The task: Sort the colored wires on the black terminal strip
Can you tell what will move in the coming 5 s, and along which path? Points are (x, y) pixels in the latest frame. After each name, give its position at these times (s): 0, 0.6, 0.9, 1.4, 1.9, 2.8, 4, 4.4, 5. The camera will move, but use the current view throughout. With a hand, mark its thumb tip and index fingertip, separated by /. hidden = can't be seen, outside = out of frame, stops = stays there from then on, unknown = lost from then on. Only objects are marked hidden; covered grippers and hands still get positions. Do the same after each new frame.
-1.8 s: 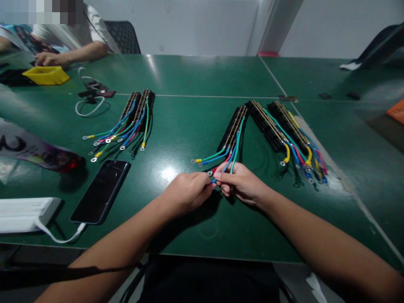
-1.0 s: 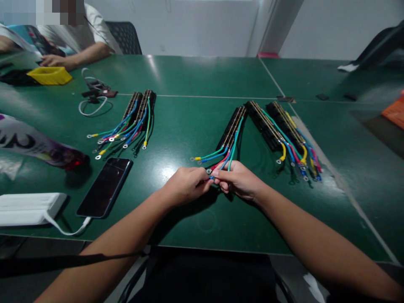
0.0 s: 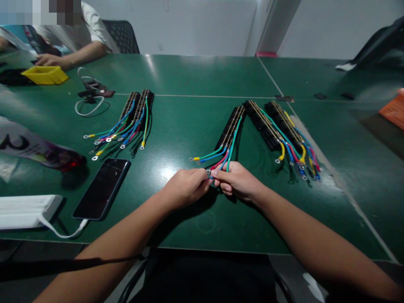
left hand: (208, 181)/(203, 185) (209, 181)/(204, 185) (209, 183)/(205, 185) (209, 181)/(205, 184) (215, 179)/(212, 190) (219, 183)/(214, 192) (218, 201)/(225, 189) (223, 199)/(218, 193) (225, 195)/(218, 189)

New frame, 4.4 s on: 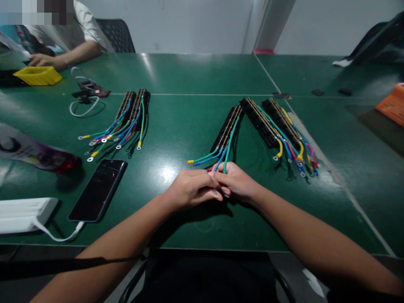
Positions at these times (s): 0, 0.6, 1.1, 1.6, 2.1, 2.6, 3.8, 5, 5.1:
left hand: (221, 198)/(216, 192) (223, 194)/(216, 188) (225, 187)/(213, 186) (220, 184)/(210, 185) (220, 179)/(212, 182) (217, 191)/(212, 188) (213, 189)/(213, 185) (216, 181)/(214, 192) (218, 182)/(217, 192)
right hand: (207, 176)/(212, 181) (207, 175)/(212, 180) (207, 175)/(212, 180) (208, 173)/(215, 182) (205, 175)/(212, 181) (209, 172)/(215, 180) (215, 169)/(221, 175) stops

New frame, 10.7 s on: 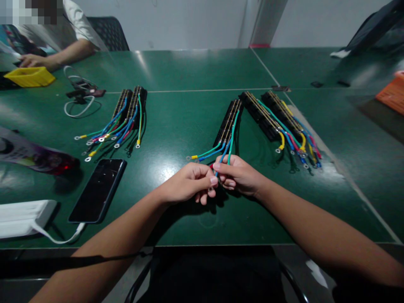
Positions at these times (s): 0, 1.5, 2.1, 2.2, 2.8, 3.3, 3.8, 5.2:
left hand: (222, 180)/(214, 187) (211, 174)/(205, 177) stops

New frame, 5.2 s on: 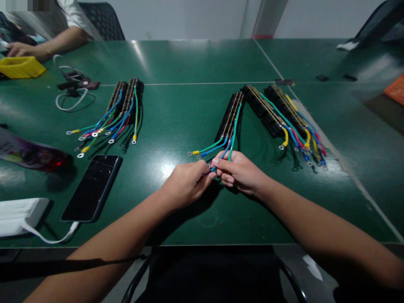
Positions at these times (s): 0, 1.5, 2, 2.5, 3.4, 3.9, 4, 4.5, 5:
left hand: (213, 174)/(205, 178) (214, 176)/(206, 177) (216, 170)/(216, 183) (216, 172)/(213, 182) stops

